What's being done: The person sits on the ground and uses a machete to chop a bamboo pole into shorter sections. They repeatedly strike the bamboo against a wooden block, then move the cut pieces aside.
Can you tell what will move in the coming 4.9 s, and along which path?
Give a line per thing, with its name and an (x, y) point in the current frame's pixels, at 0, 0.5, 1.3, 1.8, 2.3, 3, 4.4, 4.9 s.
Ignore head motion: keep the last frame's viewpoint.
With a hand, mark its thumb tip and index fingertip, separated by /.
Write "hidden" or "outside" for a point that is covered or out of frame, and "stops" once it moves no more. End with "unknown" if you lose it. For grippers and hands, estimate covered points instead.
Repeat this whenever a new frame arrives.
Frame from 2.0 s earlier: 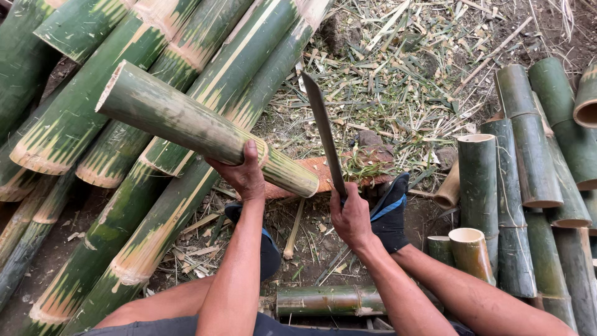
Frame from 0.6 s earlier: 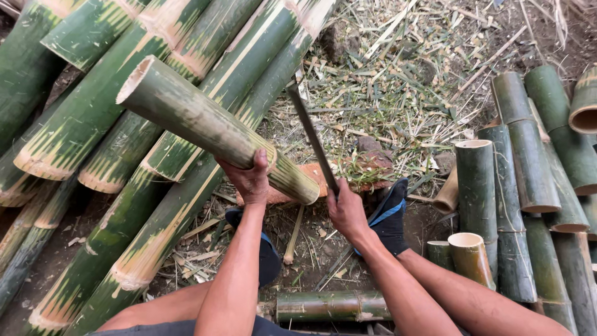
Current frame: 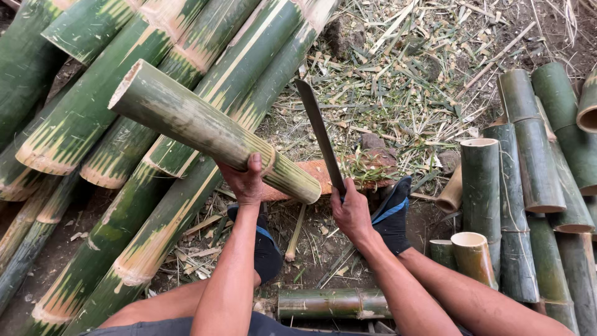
machete with a dark blade: (323, 143) (327, 184) (318, 142) (318, 151) (320, 180) (327, 166) (325, 138) (327, 141)
left hand: (254, 155)/(212, 140) (248, 155)/(198, 147) (259, 150)/(213, 139) (255, 159)/(214, 139) (267, 152)/(215, 140) (273, 155)/(217, 144) (274, 166)/(226, 150) (268, 167)/(234, 150)
right hand: (334, 190)/(340, 189) (331, 210)/(338, 208) (333, 188)/(338, 187) (333, 193)/(339, 191) (330, 207)/(337, 204) (331, 193)/(337, 187) (336, 191)/(343, 187) (336, 189)/(342, 187)

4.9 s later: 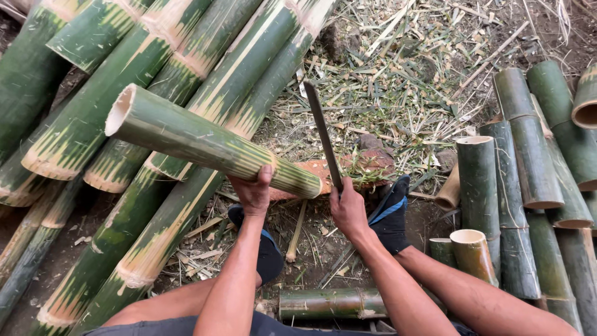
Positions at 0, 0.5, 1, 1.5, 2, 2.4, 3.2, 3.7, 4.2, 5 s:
green bamboo section with yellow stripes: (213, 146) (219, 148) (332, 192) (328, 192) (271, 154) (264, 152) (254, 162) (240, 135) (231, 127) (232, 115)
machete with a dark blade: (326, 143) (329, 186) (336, 141) (339, 138) (337, 186) (333, 179) (333, 185) (336, 193) (337, 186) (334, 134)
left hand: (267, 168)/(234, 152) (239, 164)/(216, 148) (302, 173)/(314, 166) (333, 192)/(312, 168) (302, 177)/(262, 142) (295, 172)/(246, 136) (277, 182)/(231, 153) (276, 162)/(234, 139) (275, 148)/(225, 131) (275, 129)/(223, 125)
right hand: (335, 190)/(341, 188) (331, 211)/(339, 208) (341, 221)/(339, 200) (341, 212)/(353, 188) (338, 220)/(347, 205) (338, 222)/(345, 197) (338, 221)/(343, 205) (342, 228)/(346, 222) (342, 215)/(352, 214) (342, 185)/(349, 182)

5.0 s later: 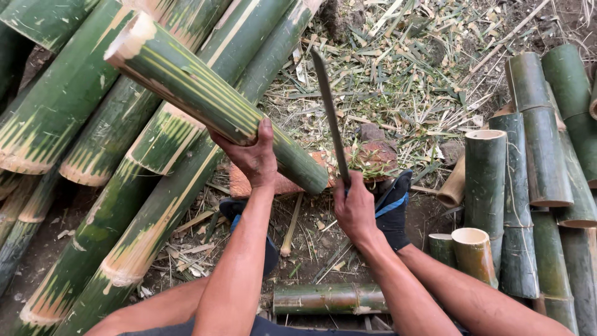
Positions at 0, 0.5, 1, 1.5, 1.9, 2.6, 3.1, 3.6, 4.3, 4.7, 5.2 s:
green bamboo section with yellow stripes: (218, 106) (214, 109) (213, 110) (219, 114) (214, 119) (201, 122) (201, 126) (201, 133) (198, 126) stops
machete with a dark blade: (333, 126) (327, 141) (329, 147) (318, 143) (323, 148) (328, 164) (318, 163) (322, 162) (319, 140) (319, 172) (326, 137)
left hand: (267, 124)/(208, 117) (260, 130)/(207, 120) (257, 134)/(204, 119) (264, 139)/(213, 117) (258, 144)/(211, 123) (247, 139)/(196, 127) (243, 138)/(195, 125) (239, 143)/(191, 133) (235, 146)/(198, 125) (231, 146)/(210, 123) (240, 139)/(189, 131)
right hand: (340, 183)/(348, 179) (338, 191)/(344, 186) (340, 194)/(347, 193) (333, 191)/(339, 189) (338, 190)/(343, 186) (335, 199)/(341, 197) (326, 191)/(330, 183) (327, 190)/(334, 186) (333, 191)/(337, 188) (329, 203)/(334, 199) (335, 195)/(342, 189)

